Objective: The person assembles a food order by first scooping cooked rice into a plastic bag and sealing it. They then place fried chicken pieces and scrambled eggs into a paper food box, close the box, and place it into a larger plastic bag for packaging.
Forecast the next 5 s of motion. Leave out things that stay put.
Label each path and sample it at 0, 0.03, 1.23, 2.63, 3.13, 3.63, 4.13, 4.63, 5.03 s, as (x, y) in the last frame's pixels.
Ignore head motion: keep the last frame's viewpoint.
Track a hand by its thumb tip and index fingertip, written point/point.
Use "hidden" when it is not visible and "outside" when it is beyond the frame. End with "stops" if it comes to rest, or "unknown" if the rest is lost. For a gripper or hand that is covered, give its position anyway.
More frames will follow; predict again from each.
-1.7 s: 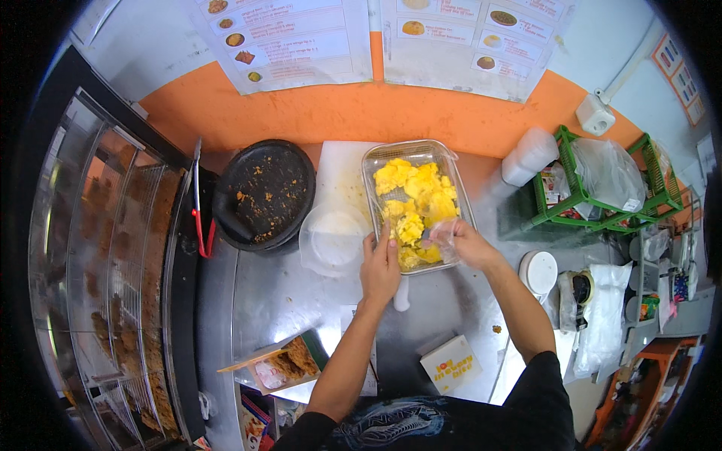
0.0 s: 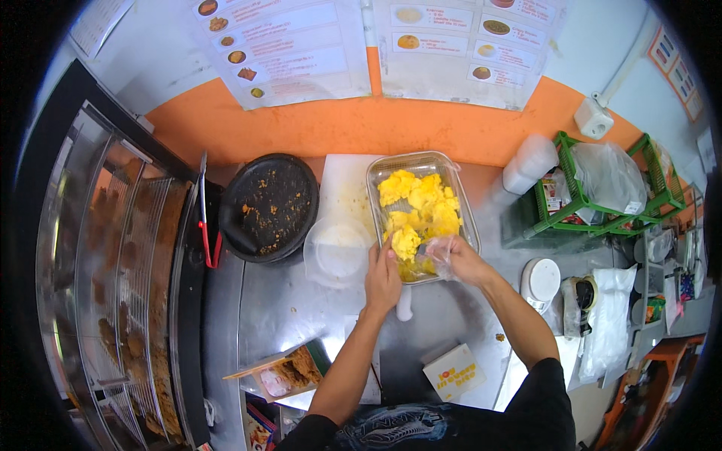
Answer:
dark grey measuring scoop: (417, 247) (418, 247) (373, 325) (297, 374) (302, 370) (301, 364) (309, 355) (298, 368) (413, 287)
large paper food box: (287, 372) (287, 372) (286, 371) (294, 361) (290, 356) (290, 354) (285, 360) (278, 358) (279, 362)
left hand: (392, 252)/(391, 233) (392, 252)/(391, 233) (286, 387)/(269, 369) (289, 375)/(280, 350) (289, 375)/(279, 349) (288, 376)/(279, 349) (289, 379)/(278, 357) (291, 383)/(285, 374) (267, 386)/(259, 377)
right hand: (425, 249)/(425, 262) (426, 249)/(426, 262) (403, 331)/(402, 324) (316, 376)/(320, 378) (328, 389)/(322, 379) (329, 384)/(317, 371) (333, 380)/(318, 367) (327, 393)/(311, 378) (429, 309)/(432, 301)

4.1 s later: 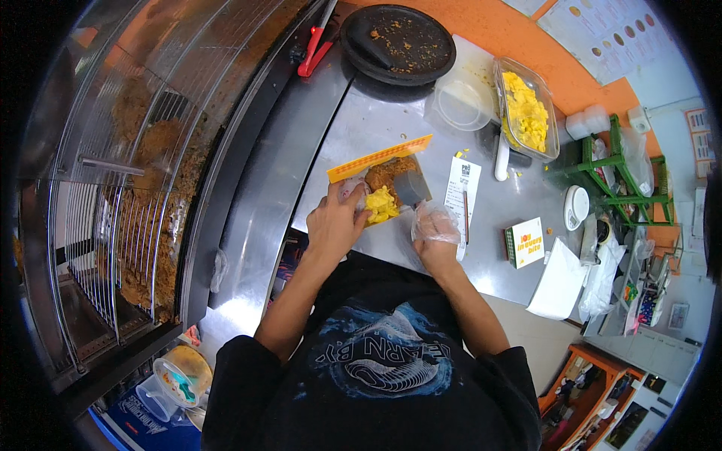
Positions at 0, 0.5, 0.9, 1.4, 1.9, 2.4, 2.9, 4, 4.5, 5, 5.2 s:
dark grey measuring scoop: (411, 188) (388, 204) (526, 148) (522, 123) (524, 121) (537, 128) (544, 133) stops
glass container of scrambled eggs: (526, 110) (526, 110) (526, 110) (526, 110) (531, 110) (543, 119) (551, 132) stops
clear plastic glove: hidden hidden hidden hidden hidden hidden (398, 279) (225, 238) (223, 244) (230, 243) (230, 243)
left hand: (365, 219)/(361, 188) (374, 222)/(369, 209) (335, 226)/(327, 212) (336, 264)/(319, 257) (375, 355)/(368, 357) (399, 366)/(385, 360) (393, 296)/(378, 279) (244, 217)/(224, 218) (241, 232)/(221, 227) (345, 277)/(344, 262) (358, 176)/(312, 139)
right hand: (419, 227)/(416, 204) (405, 243)/(400, 219) (535, 170)/(531, 168) (526, 138)/(530, 131) (517, 144)/(519, 139) (528, 143)/(533, 143) (389, 290)/(373, 255) (414, 257)/(416, 241) (402, 232)/(407, 208) (432, 248)/(437, 220) (398, 171)/(438, 132)

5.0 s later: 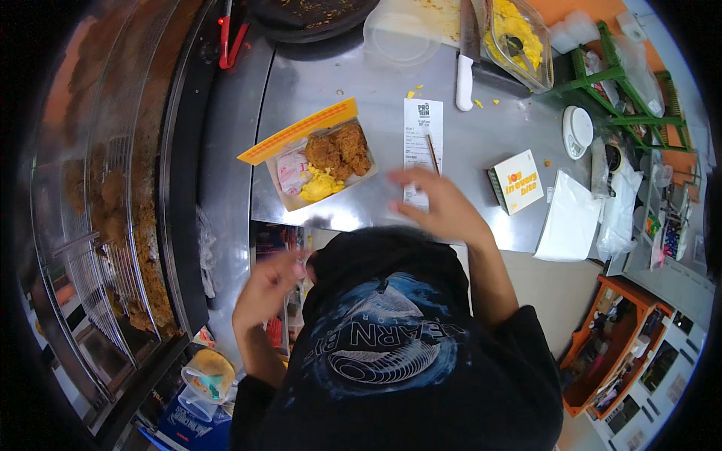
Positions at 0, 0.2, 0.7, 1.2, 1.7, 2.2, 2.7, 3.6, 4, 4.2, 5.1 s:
large paper food box: (320, 162) (312, 161) (304, 150) (316, 156) (319, 161) (317, 159) (316, 155) (320, 152) stops
red pencil: (433, 157) (433, 157) (433, 157) (433, 157) (433, 157) (433, 157) (433, 157) (433, 157) (436, 160) (450, 153) (434, 167)
left hand: (301, 262)/(302, 245) (289, 154)/(226, 138) (264, 150)/(212, 139) (262, 185)/(251, 156) (278, 200)/(271, 181) (310, 201)/(287, 171) (314, 192)/(296, 163) (322, 184)/(312, 155) stops
right hand: (390, 212)/(393, 177) (333, 135)/(367, 78) (333, 117)/(356, 74) (387, 126)/(357, 99) (383, 158)/(365, 144) (373, 177)/(358, 148) (365, 176)/(351, 149) (347, 212)/(337, 191) (436, 178)/(442, 162) (450, 177)/(457, 162) (444, 182)/(445, 172)

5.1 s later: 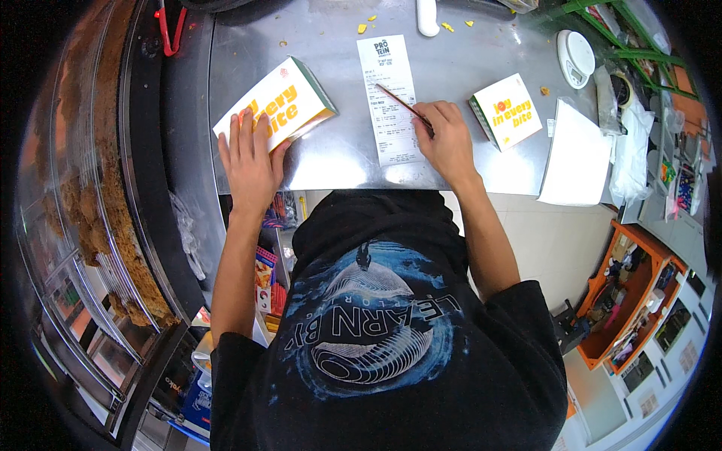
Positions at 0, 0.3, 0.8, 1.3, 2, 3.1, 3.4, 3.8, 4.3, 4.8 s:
large paper food box: (274, 108) (274, 108) (274, 106) (275, 106) (275, 107) (273, 116) (288, 178) (286, 158) stops
left hand: (282, 142)/(262, 115) (282, 141)/(262, 114) (277, 140)/(266, 107) (282, 139)/(270, 107) (287, 139)/(284, 108) (291, 154)/(294, 122) (297, 207)/(307, 185) (283, 194)/(298, 167) (302, 203)/(296, 157) (303, 202)/(292, 156)
right hand: (420, 120)/(419, 108) (425, 122)/(421, 107) (329, 161)/(310, 135) (315, 163)/(302, 138) (312, 160)/(303, 141) (315, 227)/(299, 205) (414, 359)/(344, 315) (435, 315)/(404, 290) (616, 119)/(612, 116) (620, 120)/(613, 114)

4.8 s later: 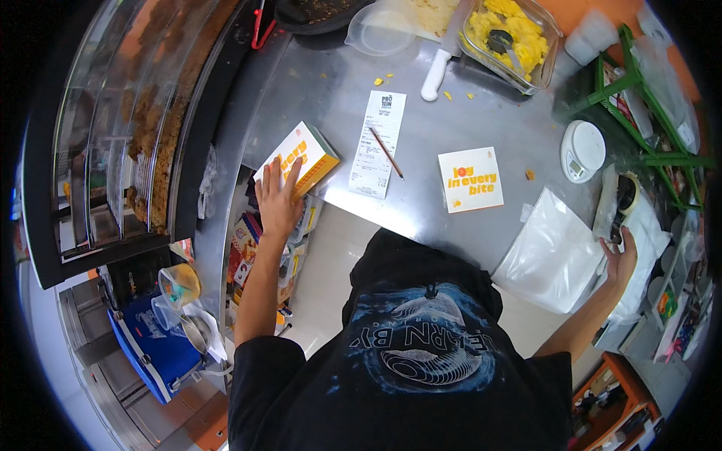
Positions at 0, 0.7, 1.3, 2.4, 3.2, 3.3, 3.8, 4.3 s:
large paper food box: (296, 161) (293, 156) (297, 154) (353, 216) (462, 207) stops
left hand: (296, 199)/(298, 159) (285, 195)/(282, 142) (292, 188)/(290, 141) (326, 248)/(354, 219) (426, 250)/(431, 232) (438, 265)/(447, 255) (555, 314)/(562, 312) (599, 312)/(607, 303)
right hand: (627, 234)/(622, 227) (616, 246)/(613, 244) (321, 193)/(324, 188) (460, 198)/(495, 160) (467, 225)/(503, 197) (513, 258)/(533, 246) (612, 300)/(621, 297) (620, 290)/(622, 291)

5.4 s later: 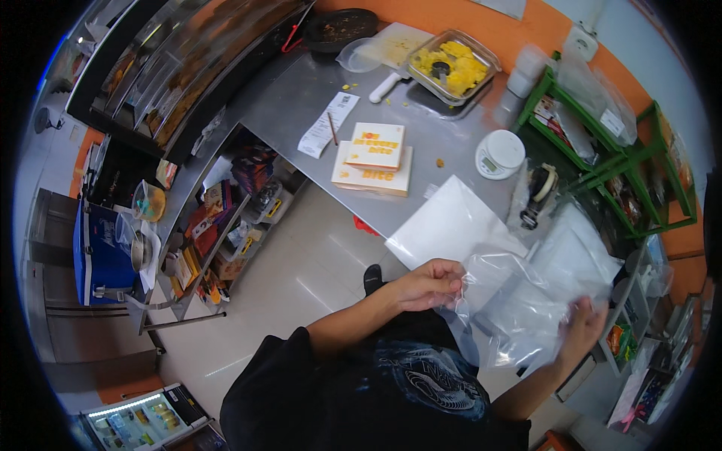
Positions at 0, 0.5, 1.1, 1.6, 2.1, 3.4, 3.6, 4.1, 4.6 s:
large paper food box: (372, 171) (372, 171) (372, 171) (372, 171) (372, 171) (378, 169) (389, 155) (409, 230) (420, 236)
clear plastic bag: (517, 307) (409, 274) (393, 262) (425, 267) (418, 243) (410, 241) (420, 258) (435, 251) (441, 253)
left hand: (447, 286)/(463, 276) (406, 289)/(409, 282) (375, 255)/(378, 233) (389, 250)/(387, 243) (379, 247)/(382, 227) (376, 243)/(397, 234) (383, 242)/(401, 227) (385, 240)/(411, 207) (391, 234)/(406, 215)
right hand: (582, 295)/(589, 287) (390, 293)/(399, 289) (400, 267)/(410, 256) (462, 275)/(469, 255) (443, 263)/(473, 219) (376, 196)/(355, 142) (391, 203)/(404, 126) (412, 267)/(405, 212) (420, 268)/(413, 212)

